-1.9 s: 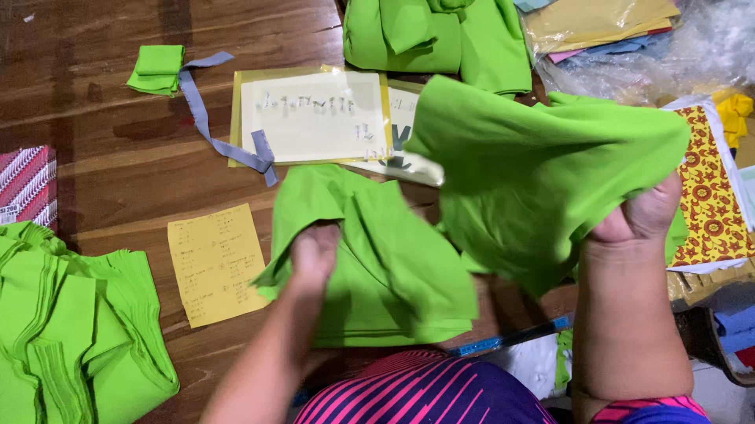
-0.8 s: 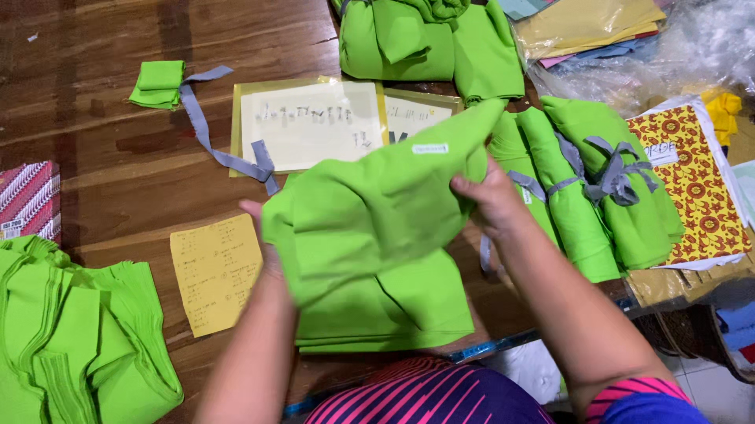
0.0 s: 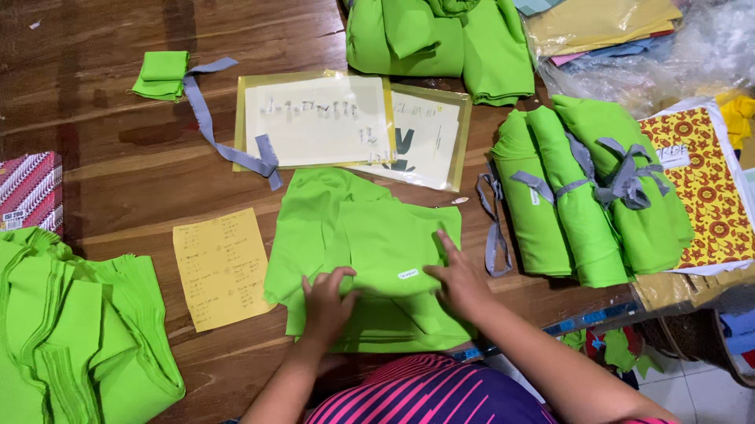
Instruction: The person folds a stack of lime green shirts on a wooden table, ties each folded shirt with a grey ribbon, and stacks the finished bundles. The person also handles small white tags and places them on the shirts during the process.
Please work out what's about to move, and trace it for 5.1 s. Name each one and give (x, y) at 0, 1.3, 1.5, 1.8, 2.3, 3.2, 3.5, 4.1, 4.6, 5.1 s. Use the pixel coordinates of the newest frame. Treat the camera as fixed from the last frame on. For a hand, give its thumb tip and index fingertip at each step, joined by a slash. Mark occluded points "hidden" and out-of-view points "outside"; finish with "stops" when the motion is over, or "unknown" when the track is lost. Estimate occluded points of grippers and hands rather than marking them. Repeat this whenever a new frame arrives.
lime green fabric bundle with white label: (387, 257) (401, 290) (401, 284) (406, 285) (379, 288) (385, 308) (383, 300) (365, 288) (375, 293) (399, 312)
grey ribbon: (493, 226) (493, 226) (493, 226) (493, 226) (493, 226) (366, 237) (352, 273) (377, 282) (405, 304) (380, 305)
left hand: (356, 298)/(352, 278) (384, 302)/(382, 291) (376, 289)/(370, 302) (369, 297)/(358, 296) (376, 297)/(402, 275) (368, 280)/(377, 280) (382, 285)/(388, 275) (345, 271)/(352, 285) (340, 268)/(356, 286) (404, 307)/(388, 320)
right hand: (438, 300)/(424, 273) (417, 314)/(406, 287) (405, 285)/(402, 255) (404, 309)/(397, 281) (395, 268)/(384, 290) (365, 284)/(345, 270) (373, 275)/(351, 258) (446, 294)/(445, 298) (453, 301)/(452, 308) (391, 289)/(391, 288)

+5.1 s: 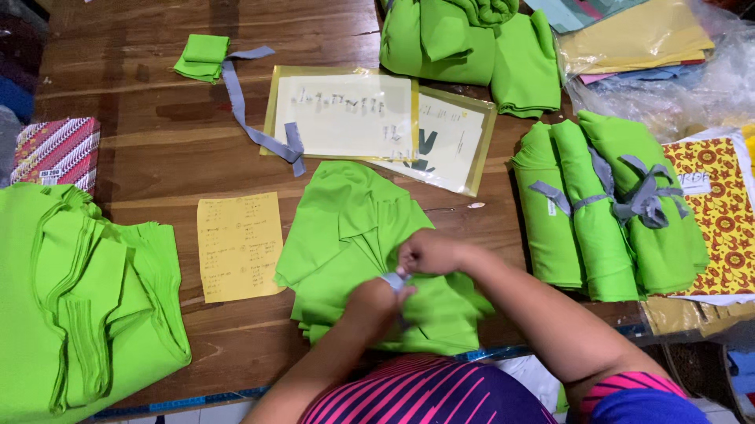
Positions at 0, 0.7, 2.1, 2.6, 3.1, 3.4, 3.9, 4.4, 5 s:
lime green fabric bundle with white label: (410, 300) (393, 293) (382, 295) (382, 287) (380, 287) (378, 289) (379, 286) (385, 288) (386, 274)
grey ribbon: (396, 285) (387, 254) (391, 283) (391, 266) (372, 254) (363, 248) (371, 260) (380, 275) (378, 259)
left hand: (416, 295)/(398, 307) (400, 287)/(385, 256) (355, 294)/(343, 306) (396, 290)/(400, 276) (378, 270)/(388, 278) (374, 262)/(381, 267) (393, 297)/(368, 266) (381, 300)/(374, 310) (385, 301)/(369, 266)
right hand: (404, 278)/(404, 277) (401, 268)/(398, 262) (417, 294)/(422, 295) (392, 269)/(398, 275) (397, 268)/(386, 259) (383, 280)/(381, 273) (389, 285)/(384, 288) (399, 279)/(400, 278) (407, 260)/(412, 246)

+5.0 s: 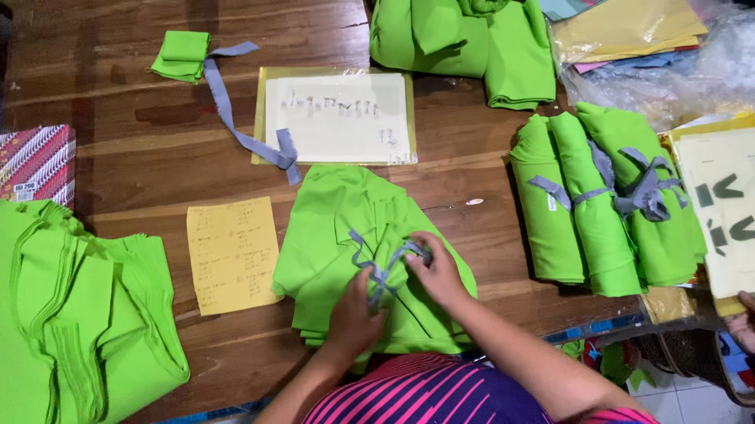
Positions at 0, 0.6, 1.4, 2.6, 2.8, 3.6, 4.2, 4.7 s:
lime green fabric bundle with white label: (389, 280) (451, 214) (501, 214) stops
grey ribbon: (382, 271) (442, 213) (470, 206) (470, 206) (470, 206) hidden hidden hidden
lime green fabric pieces: (348, 221) (348, 221) (358, 232) (452, 205) (424, 209) (409, 223) (404, 227) (401, 230)
small white tag: hidden hidden hidden (346, 305) (376, 310) (400, 305) (402, 286) (360, 274)
left hand: (388, 308)/(371, 272) (400, 288)/(400, 260) (355, 276)/(356, 278) (349, 318)/(337, 296) (372, 310)/(368, 313) (392, 318)/(386, 327) (381, 308)/(390, 299) (350, 284)/(364, 290)
right hand: (409, 264)/(412, 249) (470, 267)/(493, 235) (379, 253)/(362, 259) (533, 133)/(532, 118) (476, 160)/(469, 141) (404, 309)/(404, 308) (413, 287)/(409, 287) (378, 277)/(374, 275)

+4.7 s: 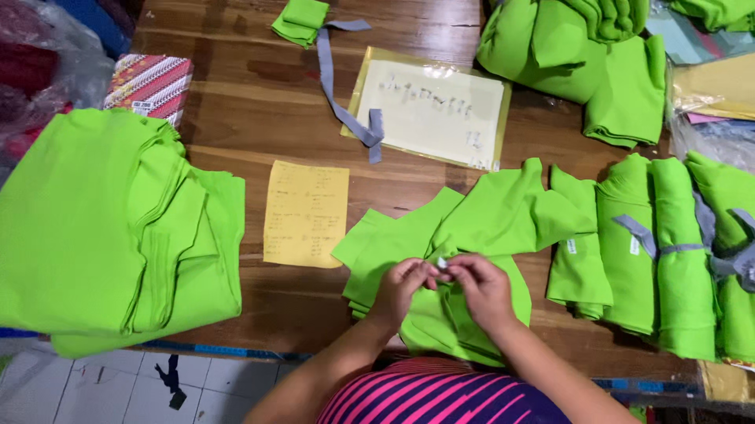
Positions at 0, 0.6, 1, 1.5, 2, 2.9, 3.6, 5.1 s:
lime green fabric pieces: (490, 233) (490, 232) (472, 236) (460, 240) (462, 238) (464, 243) (477, 252) (517, 305)
small white tag: (442, 264) (419, 231) (441, 130) (428, 141) hidden hidden (448, 136) (448, 136)
left hand: (430, 270)/(438, 281) (411, 246)/(412, 237) (428, 283)/(417, 254) (427, 295)/(420, 276) (426, 295)/(420, 269) (425, 300)/(420, 288) (416, 325)/(420, 305) (448, 302)/(436, 316)
right hand: (453, 272)/(450, 269) (431, 245)/(429, 239) (443, 142)/(445, 138) (442, 141)/(437, 139) (434, 144)/(440, 144) (447, 140)/(450, 138) (522, 242)/(515, 241) (578, 326)/(573, 285)

